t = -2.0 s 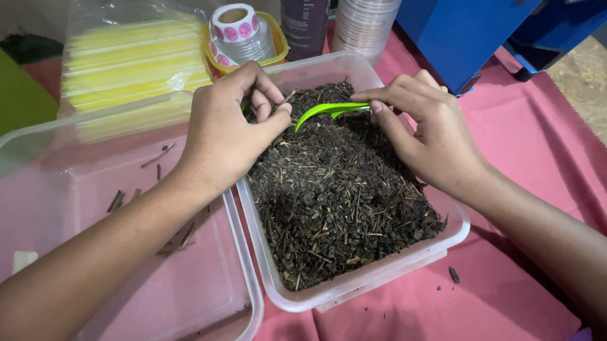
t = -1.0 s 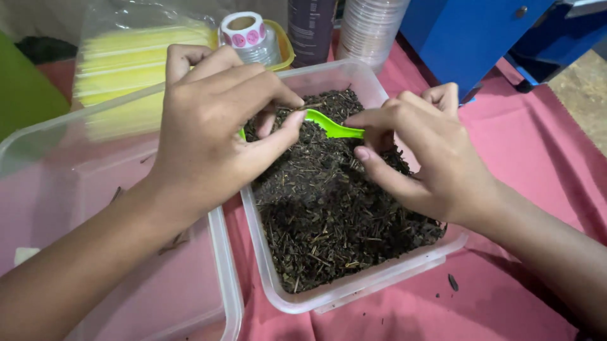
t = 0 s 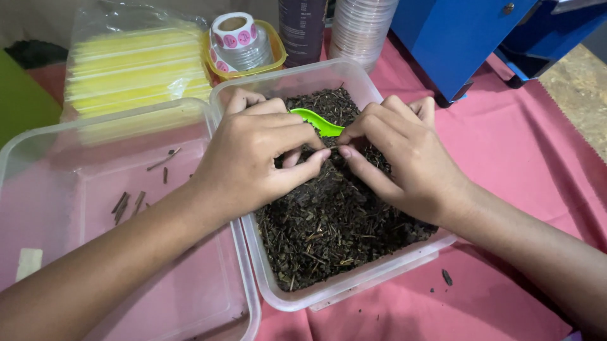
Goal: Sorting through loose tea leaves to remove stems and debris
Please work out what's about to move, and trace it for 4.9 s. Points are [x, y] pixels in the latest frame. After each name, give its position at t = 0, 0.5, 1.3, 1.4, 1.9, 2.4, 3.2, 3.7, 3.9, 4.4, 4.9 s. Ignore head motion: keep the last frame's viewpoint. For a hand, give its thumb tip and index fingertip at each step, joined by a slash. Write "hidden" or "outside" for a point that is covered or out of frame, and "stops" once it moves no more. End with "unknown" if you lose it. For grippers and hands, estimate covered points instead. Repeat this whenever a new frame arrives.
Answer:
left hand: [328, 152]/[314, 156] [324, 139]/[322, 137] [273, 184]/[265, 180] [245, 200]/[235, 198] [140, 245]/[130, 235] [127, 249]/[122, 244] [322, 152]/[316, 140] [334, 141]/[326, 134] [334, 142]/[327, 139] [333, 156]/[331, 140] [347, 172]/[335, 157]
right hand: [344, 150]/[350, 144] [342, 150]/[346, 143] [304, 186]/[310, 180] [274, 198]/[280, 189] [176, 213]/[175, 205] [153, 220]/[165, 207] [355, 131]/[356, 129] [352, 178]/[336, 175] [344, 186]/[334, 180] [354, 157]/[356, 157] [350, 167]/[347, 165]

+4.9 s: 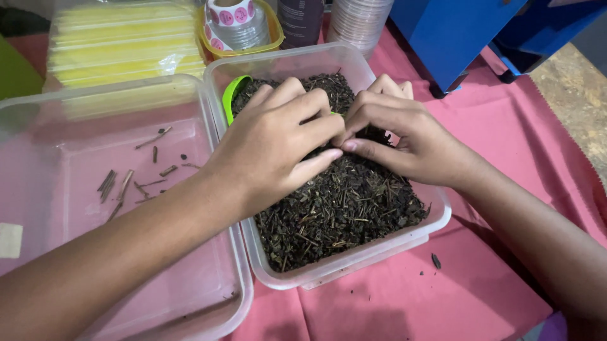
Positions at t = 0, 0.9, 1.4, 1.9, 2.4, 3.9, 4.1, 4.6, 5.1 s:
thin pale tea stem: hidden hidden hidden hidden hidden hidden hidden [340, 144] [318, 112]
left hand: [341, 153]/[329, 138] [313, 131]/[313, 120] [334, 154]/[323, 143] [308, 129]/[299, 128] [308, 128]/[303, 127] [310, 132]/[306, 131] [315, 132]/[310, 129] [339, 153]/[325, 144] [314, 119]/[310, 124]
right hand: [345, 149]/[341, 146] [341, 150]/[341, 144] [343, 142]/[341, 135] [345, 145]/[341, 146] [350, 142]/[345, 140] [336, 150]/[337, 145] [342, 136]/[342, 132] [344, 151]/[344, 135] [345, 123]/[350, 113]

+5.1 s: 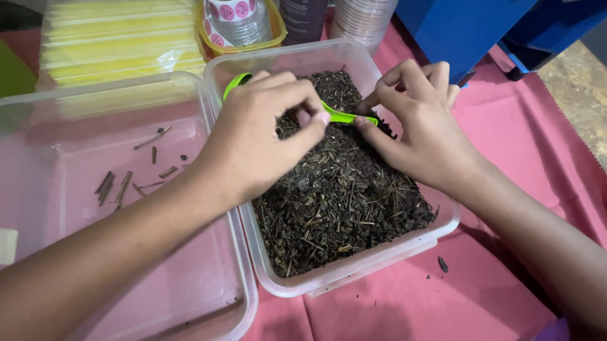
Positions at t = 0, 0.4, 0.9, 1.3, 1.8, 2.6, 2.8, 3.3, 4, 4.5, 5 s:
green plastic spoon: [338, 116] [335, 108] [359, 88] [361, 94] [370, 86] [356, 87] [358, 84] [349, 87] [347, 83] [345, 76] [356, 86]
thin pale tea stem: [327, 112] [311, 88] [309, 90] [307, 82] [303, 82] hidden hidden hidden hidden [308, 95] [308, 98]
left hand: [322, 119]/[319, 124] [301, 93]/[301, 106] [300, 101]/[298, 108] [297, 92]/[295, 108] [295, 87]/[290, 106] [293, 91]/[291, 113] [293, 90]/[291, 113] [295, 91]/[293, 114] [294, 96]/[292, 116] stops
right hand: [354, 122]/[359, 112] [366, 109]/[370, 111] [393, 92]/[379, 71] [380, 102]/[375, 89] [388, 95]/[378, 95] [367, 91]/[375, 92] [375, 82]/[371, 79] [360, 99]/[356, 90] [369, 109]/[342, 91] [387, 93]/[349, 70] [389, 88]/[366, 76]

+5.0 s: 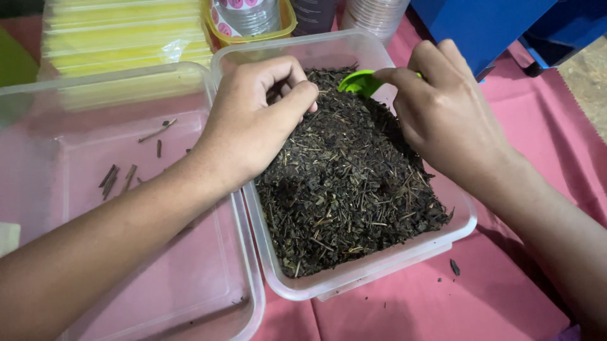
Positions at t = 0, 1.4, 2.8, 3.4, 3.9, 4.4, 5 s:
green plastic spoon: [372, 80] [367, 65] [373, 95] [385, 86] [389, 102] [395, 98] [381, 109]
left hand: [309, 91]/[306, 113] [308, 89]/[307, 111] [312, 90]/[311, 111] [312, 92]/[310, 113] [314, 91]/[312, 112] [316, 91]/[314, 113] [315, 83]/[319, 99]
right hand: [406, 82]/[382, 69] [399, 86]/[380, 66] [389, 97]/[386, 87] [395, 96]/[407, 99] [408, 84]/[416, 90] [429, 92]/[434, 91] [386, 119]/[401, 118]

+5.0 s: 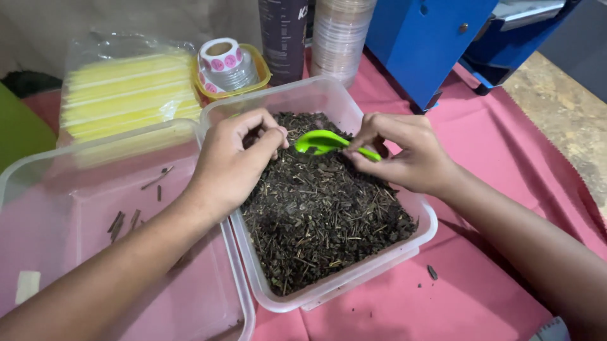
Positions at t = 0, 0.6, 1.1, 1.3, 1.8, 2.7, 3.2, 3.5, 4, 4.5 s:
green plastic spoon: [336, 143] [335, 130] [349, 145] [343, 157] [336, 106] [346, 145] [344, 146] [351, 149] [320, 158] [332, 126]
thin pale tea stem: hidden hidden hidden hidden [291, 133] [294, 133] [287, 125] [283, 120] stops
left hand: [282, 128]/[286, 140] [282, 130]/[288, 142] [283, 130]/[288, 143] [284, 131]/[289, 144] [280, 132]/[287, 143] [281, 131]/[287, 143] [268, 124]/[279, 132] stops
right hand: [341, 150]/[352, 148] [350, 129]/[337, 124] [368, 131]/[354, 136] [354, 138]/[350, 147] [352, 129]/[339, 119] [366, 134]/[346, 143] [362, 153]/[347, 152] [383, 140]/[361, 146] [341, 167]/[330, 166] [346, 141]/[331, 140]

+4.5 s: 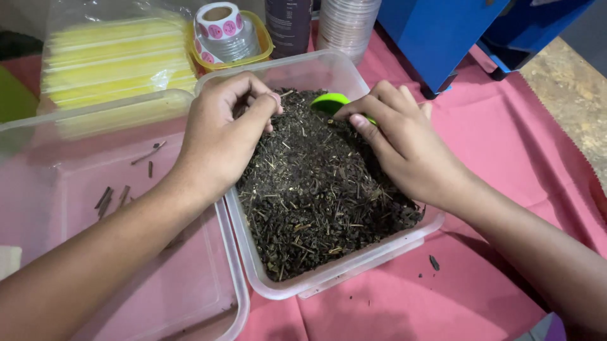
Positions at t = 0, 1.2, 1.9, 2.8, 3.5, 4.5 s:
green plastic spoon: [340, 103] [339, 112] [344, 132] [349, 104] [342, 120] [335, 133]
right hand: [355, 121]/[337, 120] [363, 123]/[355, 134] [382, 121]/[353, 140] [367, 115]/[362, 128] [392, 126]/[366, 146] [342, 161]/[355, 168]

